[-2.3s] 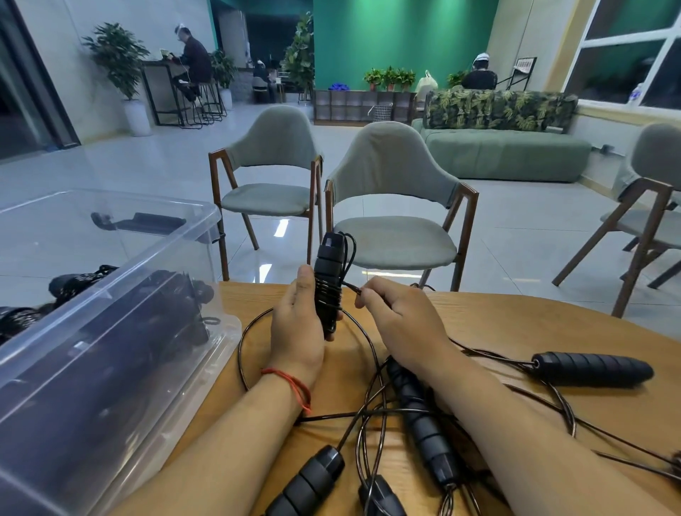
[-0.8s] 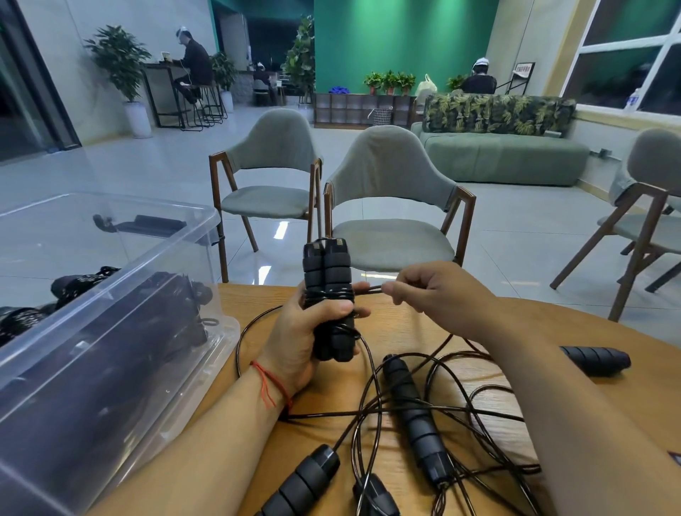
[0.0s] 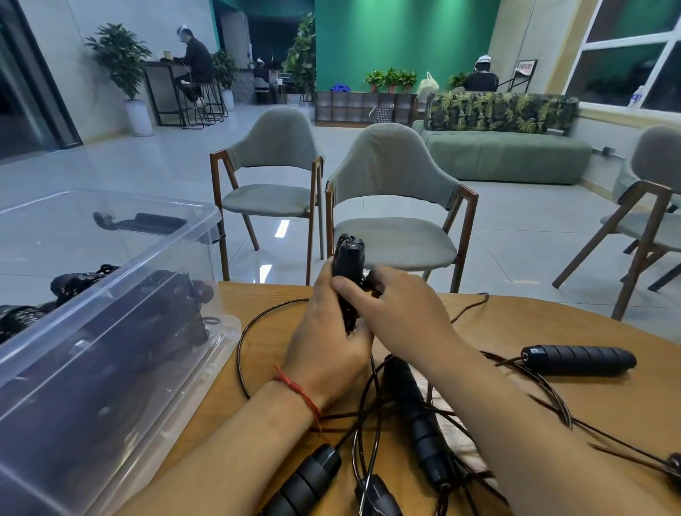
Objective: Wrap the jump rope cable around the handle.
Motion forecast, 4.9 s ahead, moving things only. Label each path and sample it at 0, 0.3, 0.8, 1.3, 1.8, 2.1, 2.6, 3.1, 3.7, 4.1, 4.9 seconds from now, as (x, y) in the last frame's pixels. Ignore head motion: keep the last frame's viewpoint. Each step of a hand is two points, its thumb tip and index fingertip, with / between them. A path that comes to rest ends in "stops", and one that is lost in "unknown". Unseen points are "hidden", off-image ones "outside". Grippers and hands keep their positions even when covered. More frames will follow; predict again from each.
black jump rope with foam handles: (348, 279) (360, 286) (329, 292) (296, 279) (330, 294) (325, 291) (332, 282) (353, 285) (344, 298) (347, 285) (355, 278)
left hand: (367, 312)/(354, 258) (346, 276)/(344, 262) (341, 278)/(340, 265) (315, 265)/(304, 258) (353, 293)/(341, 277) (344, 284)/(334, 270) (359, 296)/(332, 270) (339, 284)/(342, 256) (338, 270)/(358, 287) (337, 276)/(349, 272) (324, 275)/(327, 246)
right hand: (335, 278)/(357, 298) (375, 259)/(365, 290) (368, 283)/(374, 299) (371, 306)/(373, 286) (372, 278)/(371, 294) (372, 282)/(364, 291) (357, 282)/(359, 304) (357, 261)/(355, 286) (354, 287)/(350, 290) (353, 283)/(352, 286) (364, 264)/(366, 273)

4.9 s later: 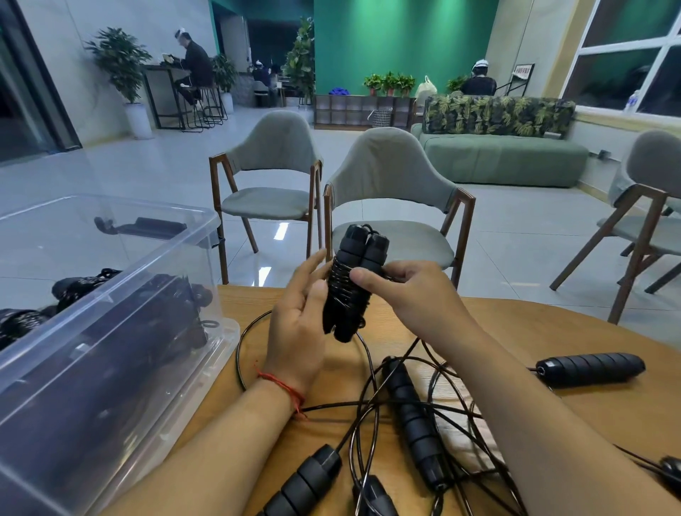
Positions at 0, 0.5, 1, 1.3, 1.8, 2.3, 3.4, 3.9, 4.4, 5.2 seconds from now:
black jump rope with foam handles: (352, 282) (348, 291) (343, 279) (351, 279) (352, 290) (353, 277) (352, 271) (359, 283) (346, 269) (360, 264)
left hand: (321, 279)/(324, 250) (350, 295)/(370, 281) (357, 300)/(336, 253) (360, 307)/(340, 250) (331, 277)/(378, 300) (328, 276)/(353, 279) (307, 267)/(339, 284) (328, 275)/(366, 288) (345, 283)/(331, 263) (341, 276)/(336, 259)
right hand: (361, 268)/(363, 277) (370, 288)/(357, 281) (359, 300)/(355, 285) (361, 276)/(363, 288) (370, 271)/(362, 287) (379, 270)/(365, 268) (362, 280)/(359, 271) (374, 293)/(367, 277) (361, 284)/(353, 266) (368, 265)/(364, 254)

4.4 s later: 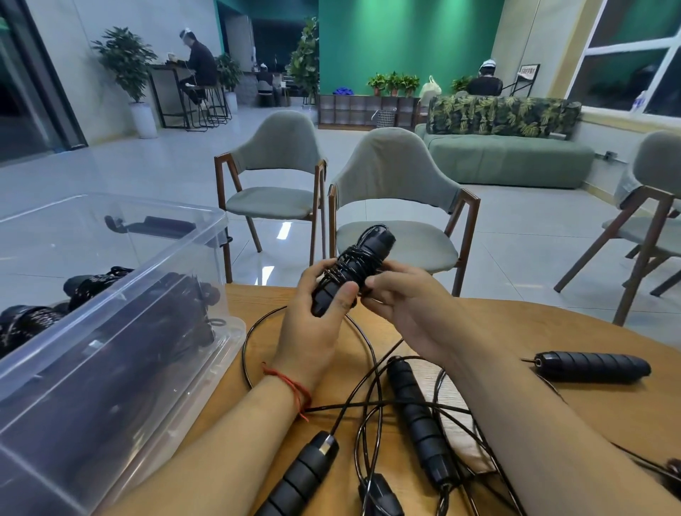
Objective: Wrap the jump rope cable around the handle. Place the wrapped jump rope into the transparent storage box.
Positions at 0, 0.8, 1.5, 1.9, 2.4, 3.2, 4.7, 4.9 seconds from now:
black jump rope with foam handles: (352, 269) (367, 265) (373, 205) (281, 137) (11, 171) (126, 247) (113, 255) (114, 256)
left hand: (351, 283)/(337, 263) (348, 276)/(343, 259) (332, 220)/(332, 199) (248, 195)/(237, 102) outside (57, 310)/(113, 273) (41, 313)/(104, 257) (49, 281)/(95, 255)
right hand: (367, 284)/(359, 266) (375, 265)/(370, 255) (364, 211)/(367, 196) (255, 163)/(287, 139) outside/(23, 127) (102, 231)/(133, 229) (119, 246)/(116, 209) (108, 232)/(132, 193)

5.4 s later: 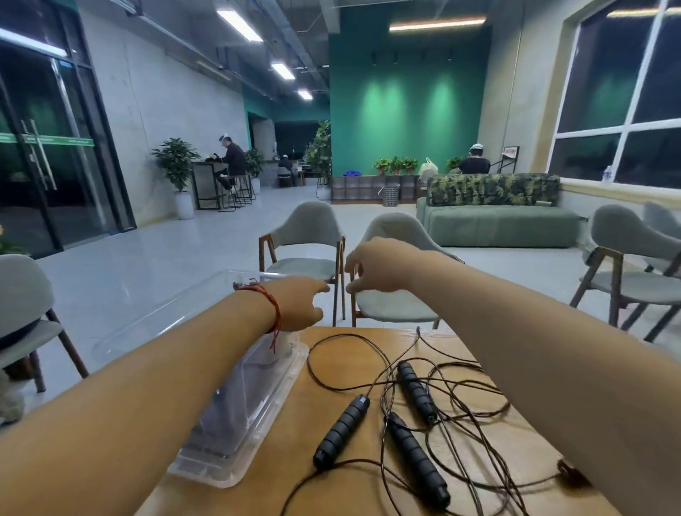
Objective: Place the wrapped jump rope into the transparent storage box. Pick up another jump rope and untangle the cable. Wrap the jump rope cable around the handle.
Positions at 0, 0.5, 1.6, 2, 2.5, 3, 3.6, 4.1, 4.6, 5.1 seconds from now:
black jump rope with foam handles: (342, 431) (342, 431) (332, 458) (330, 409) (393, 376) (391, 369) (385, 352) (391, 321) (399, 318) (394, 323)
left hand: (320, 307)/(328, 283) (403, 376)/(404, 359) (368, 425)/(353, 414) (375, 367)/(365, 383) (402, 340)/(402, 348) (407, 339)/(407, 331) (409, 351)/(401, 326) (363, 314)/(374, 343) (377, 320)/(380, 350) (387, 345)/(377, 303)
right hand: (344, 291)/(346, 271) (462, 344)/(462, 345) (512, 369)/(486, 358) (527, 379)/(513, 368) (455, 329)/(453, 341) (402, 347)/(400, 348) (393, 325)/(390, 331) (404, 295)/(402, 302) (417, 296)/(414, 305) (408, 301)/(407, 310)

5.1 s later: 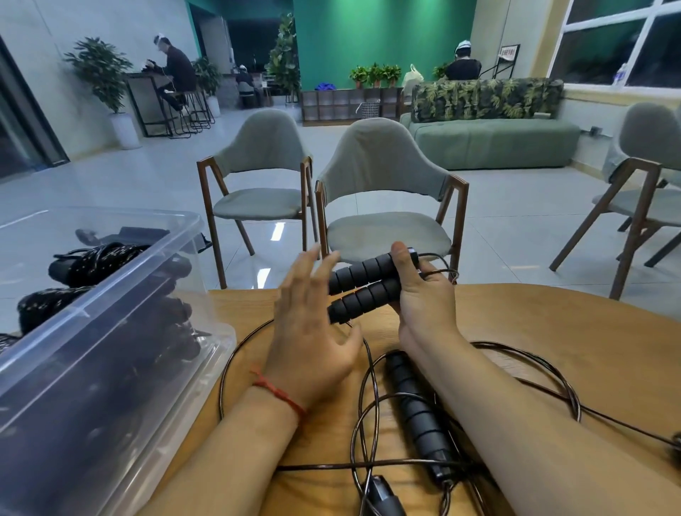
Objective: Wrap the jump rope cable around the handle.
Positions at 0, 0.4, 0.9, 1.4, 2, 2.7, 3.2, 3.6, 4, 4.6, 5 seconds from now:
black jump rope with foam handles: (368, 284) (352, 296) (350, 296) (349, 295) (334, 290) (289, 288) (267, 292) (328, 291) (372, 327) (359, 312) (312, 295)
left hand: (357, 322)/(338, 254) (348, 324)/(339, 272) (347, 322)/(333, 273) (341, 327)/(329, 278) (340, 320)/(334, 297) (310, 283)/(324, 273) (283, 269)/(280, 281) (346, 277)/(334, 288) (364, 318)/(375, 321) (334, 307)/(359, 288) (298, 290)/(328, 298)
right hand: (393, 245)/(390, 258) (357, 261)/(357, 267) (355, 263)/(353, 269) (353, 263)/(350, 273) (367, 247)/(361, 279) (330, 301)/(335, 324) (366, 294)/(402, 304) (346, 268)/(367, 282) (341, 289)/(372, 291) (371, 296)/(364, 302) (336, 302)/(334, 316)

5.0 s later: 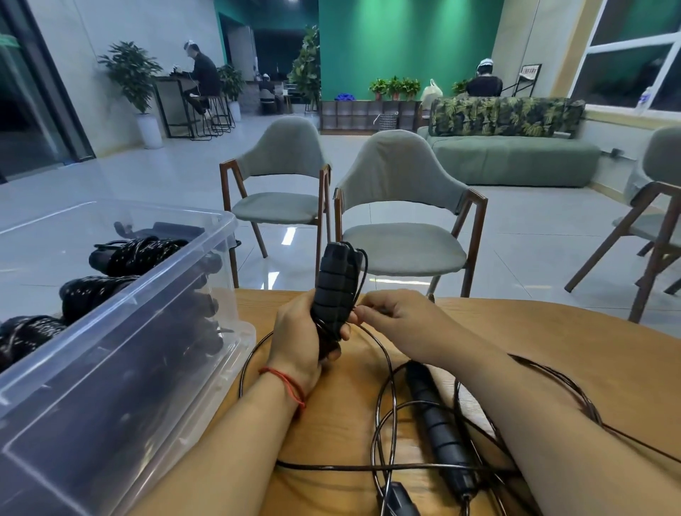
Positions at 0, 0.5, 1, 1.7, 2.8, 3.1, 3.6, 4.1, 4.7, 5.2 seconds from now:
black jump rope with foam handles: (334, 298) (312, 298) (329, 295) (397, 335) (333, 290) (321, 290) (293, 283) (346, 305) (406, 342) (424, 364)
left hand: (321, 293)/(349, 303) (294, 295)/(317, 294) (306, 286)/(314, 288) (380, 320)/(379, 284) (314, 290)/(331, 290) (306, 287)/(333, 288) (267, 285)/(276, 287) (331, 282)/(342, 296) (420, 369)/(392, 304) (432, 391)/(412, 304)
right hand: (358, 307)/(355, 321) (351, 320)/(367, 336) (344, 310)/(354, 313) (373, 280)/(390, 282) (364, 303)/(356, 298) (364, 304)/(354, 302) (351, 308)/(358, 317) (346, 298)/(366, 305) (375, 313)/(401, 321) (389, 333)/(418, 325)

